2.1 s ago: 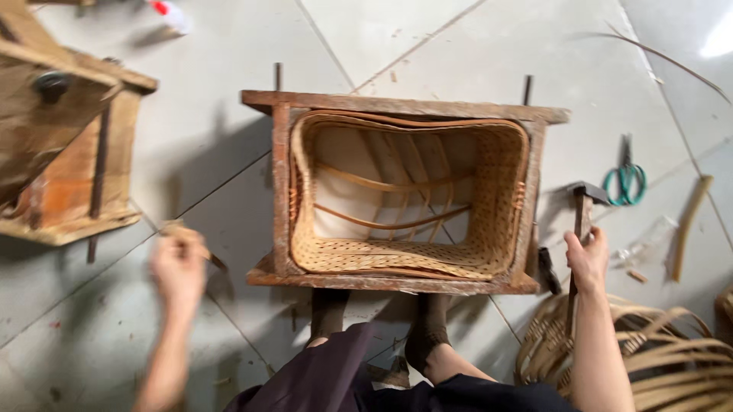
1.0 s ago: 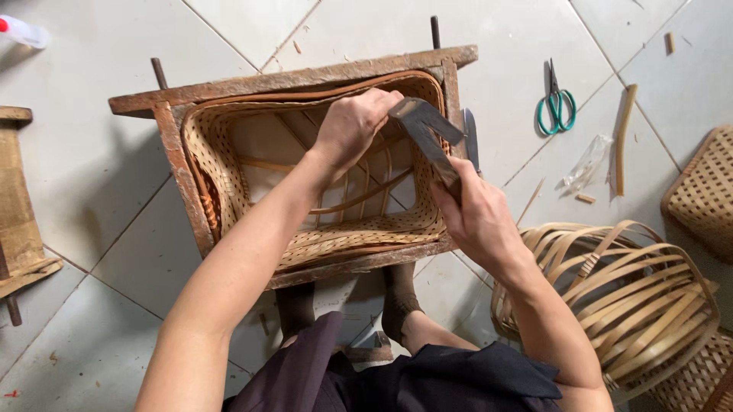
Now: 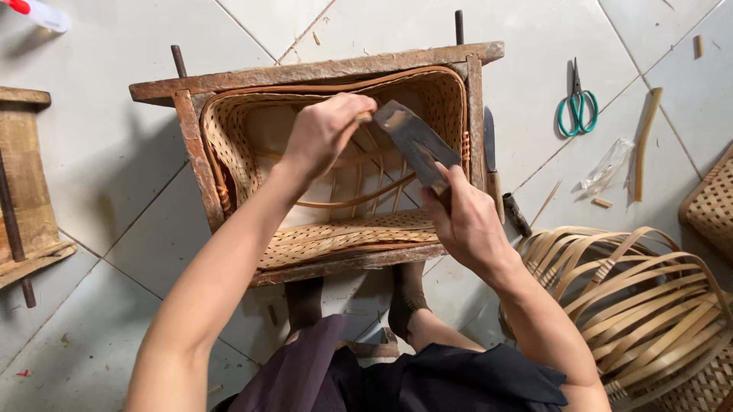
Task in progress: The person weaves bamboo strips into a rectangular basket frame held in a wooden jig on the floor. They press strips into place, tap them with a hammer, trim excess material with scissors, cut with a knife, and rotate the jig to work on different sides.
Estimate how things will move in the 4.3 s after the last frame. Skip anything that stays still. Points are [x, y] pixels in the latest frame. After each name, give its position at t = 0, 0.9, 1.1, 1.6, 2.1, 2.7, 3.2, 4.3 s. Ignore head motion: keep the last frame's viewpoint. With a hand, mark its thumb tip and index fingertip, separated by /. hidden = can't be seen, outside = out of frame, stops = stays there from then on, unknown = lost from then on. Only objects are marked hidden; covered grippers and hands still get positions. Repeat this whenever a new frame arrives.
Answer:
wooden jig holding a woven bamboo basket: [334, 169] [334, 169] [334, 169] [334, 169] [338, 178] [338, 157] [348, 152] [359, 149]
claw hammer with wooden handle: [435, 177] [354, 199] [393, 181] [546, 183] [535, 152] stops
flat bamboo stick: [361, 119] [301, 125] [303, 117] [188, 291] [208, 315] stops
left hand: [363, 108]/[372, 105] [311, 117]/[317, 107] [300, 108]/[303, 98] [192, 261]/[180, 252] [222, 192]/[213, 163] [159, 171]/[148, 152] [215, 173]/[216, 162] [295, 279]/[301, 266]
right hand: [427, 192]/[436, 164] [376, 207]/[382, 181] [409, 193]/[418, 173] [513, 166]/[533, 163] [451, 146]/[454, 131] [514, 135]/[519, 115] [467, 147]/[468, 127] [492, 55]/[499, 29]

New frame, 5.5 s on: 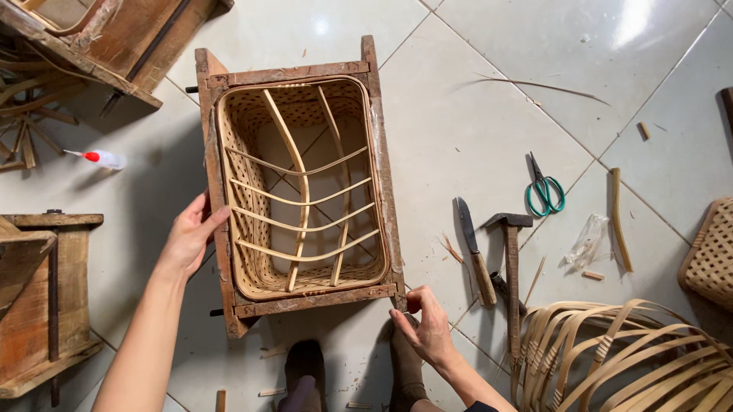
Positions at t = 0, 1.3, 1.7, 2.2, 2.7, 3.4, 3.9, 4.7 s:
wooden jig holding a woven bamboo basket: [300, 189] [342, 159] [361, 147] [403, 207] [380, 215] [355, 241] [363, 236] [363, 236]
claw hammer with wooden handle: [511, 265] [511, 265] [511, 265] [511, 265] [511, 265] [511, 265] [511, 265] [493, 248]
flat bamboo stick: [221, 402] [221, 402] [221, 402] [221, 402] [221, 402] [221, 402] outside [47, 389]
left hand: [228, 209]/[226, 186] [235, 115]/[217, 73] [261, 99]/[235, 81] [267, 198]/[261, 183] [245, 214]/[241, 201] [241, 276]/[239, 259] [252, 395]/[235, 390] [73, 380]/[75, 368]
right hand: [394, 310]/[410, 299] [461, 238]/[480, 218] [444, 226]/[445, 212] [486, 198]/[485, 185] [502, 221]/[505, 200] [476, 236]/[477, 216] [521, 239]/[547, 226] [554, 221]/[550, 219]

